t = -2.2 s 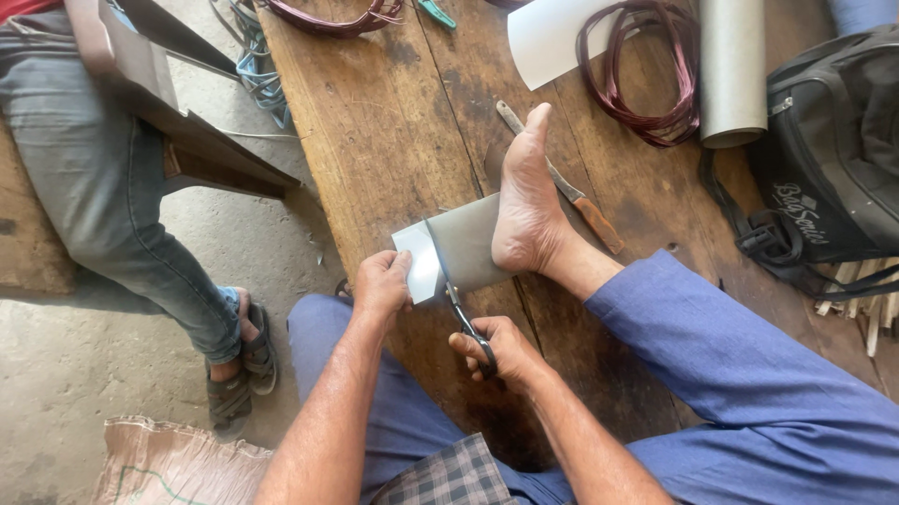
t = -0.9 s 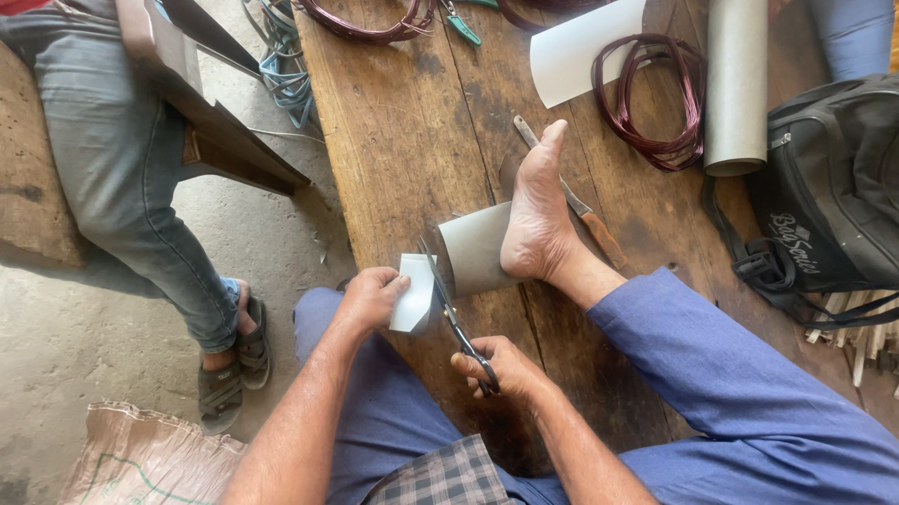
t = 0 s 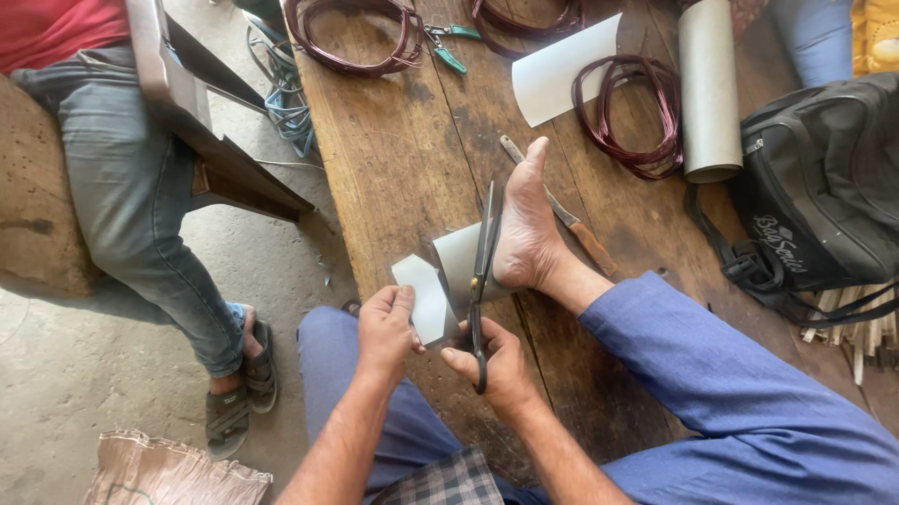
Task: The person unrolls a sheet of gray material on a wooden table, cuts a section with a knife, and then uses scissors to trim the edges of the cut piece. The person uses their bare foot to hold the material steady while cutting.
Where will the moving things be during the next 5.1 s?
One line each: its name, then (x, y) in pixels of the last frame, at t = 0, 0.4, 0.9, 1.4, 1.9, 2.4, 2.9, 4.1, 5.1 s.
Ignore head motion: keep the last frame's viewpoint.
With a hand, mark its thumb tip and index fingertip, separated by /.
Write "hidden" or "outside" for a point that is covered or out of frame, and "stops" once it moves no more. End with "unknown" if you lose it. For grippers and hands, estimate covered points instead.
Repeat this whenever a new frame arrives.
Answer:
black-handled scissors: (478, 288) (500, 283) (497, 284) (490, 297) (466, 360) (463, 361) (457, 365) (461, 360) (464, 355)
small pale gray piece with tapered corners: (426, 297) (436, 299) (433, 307) (418, 280) (416, 262) (414, 264) (411, 262) (419, 282) (431, 301)
left hand: (408, 285)/(421, 302) (420, 297)/(431, 314) (408, 299)/(421, 304) (387, 260)/(405, 274) (382, 243)/(401, 255) (379, 244)/(399, 258) (376, 245)/(397, 258) (395, 254)/(411, 266) (410, 271)/(424, 285)
right hand: (444, 352)/(454, 333) (455, 342)/(467, 329) (456, 346)/(465, 334) (457, 372)/(464, 366) (455, 445)/(469, 425) (449, 446)/(468, 428) (449, 450)/(463, 441) (476, 448)/(471, 436) (482, 436)/(471, 435)

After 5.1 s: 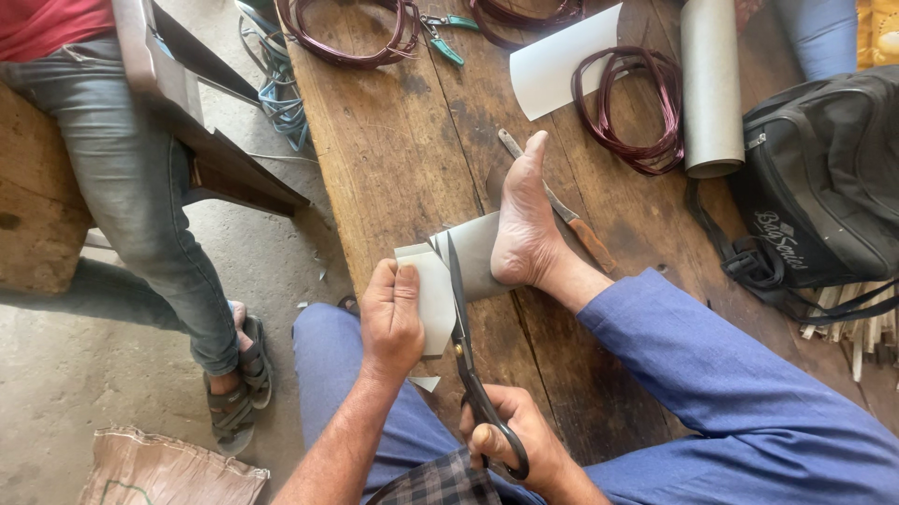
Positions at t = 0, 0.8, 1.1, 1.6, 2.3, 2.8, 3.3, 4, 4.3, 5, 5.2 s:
black-handled scissors: (462, 353) (521, 290) (488, 276) (522, 284) (576, 274) (572, 279) (555, 277) (507, 288) (515, 285) (488, 319) (491, 316)
small pale gray piece with tapered corners: (430, 299) (452, 353) (458, 386) (478, 388) (506, 373) (484, 372) (476, 370) (457, 384) (433, 357) (417, 341) (419, 343)
small gray cut sheet piece: hidden hidden hidden hidden hidden hidden hidden hidden (437, 362) (441, 350) (443, 338)
left hand: (408, 267)/(422, 281) (448, 319)/(450, 334) (466, 345)/(456, 358) (445, 321)/(485, 364) (485, 410)/(496, 383) (465, 397)/(455, 384) (459, 398)/(456, 382) (467, 383)/(472, 377) (434, 342)/(446, 337) (412, 324)/(430, 322) (419, 332)/(431, 318)
right hand: (480, 437)/(469, 434) (488, 372)/(491, 350) (474, 364)/(474, 342) (503, 363)/(502, 343) (535, 351)/(529, 328) (521, 360)/(520, 336) (511, 360)/(508, 338) (481, 371)/(486, 356) (487, 363)/(495, 352) (505, 374)/(526, 354) (522, 370)/(533, 350)

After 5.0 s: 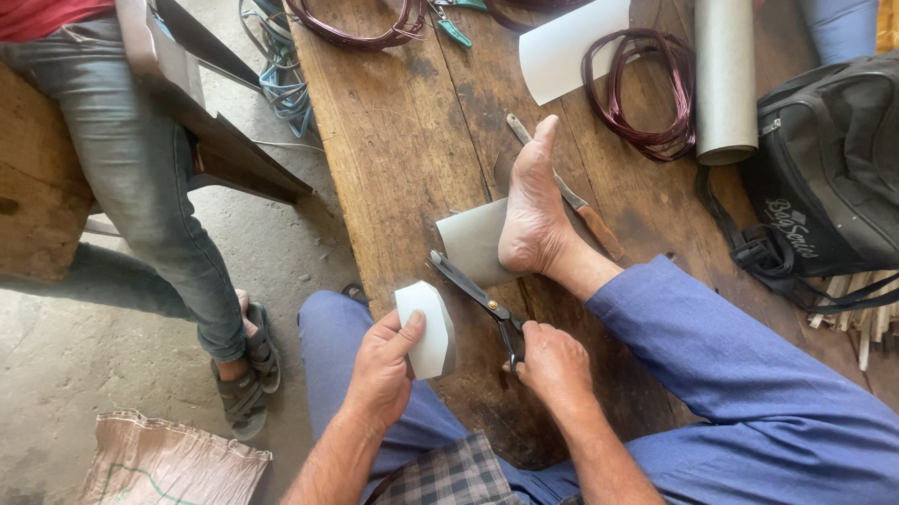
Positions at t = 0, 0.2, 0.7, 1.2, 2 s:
black-handled scissors: (493, 309) (496, 305) (482, 305) (535, 334) (535, 334)
small pale gray piece with tapered corners: (423, 330) (425, 332) (425, 336) (438, 343) (466, 340)
small gray cut sheet piece: (447, 339) (449, 327) (439, 304) (453, 298) (291, 261)
left hand: (417, 313)/(435, 311) (424, 321)/(436, 307) (429, 331)/(424, 290) (412, 309)/(443, 301) (279, 262)/(287, 253)
right hand: (509, 364)/(530, 344) (526, 359)/(537, 339) (503, 356)/(510, 327) (455, 339)/(456, 325) (482, 333)/(481, 327)

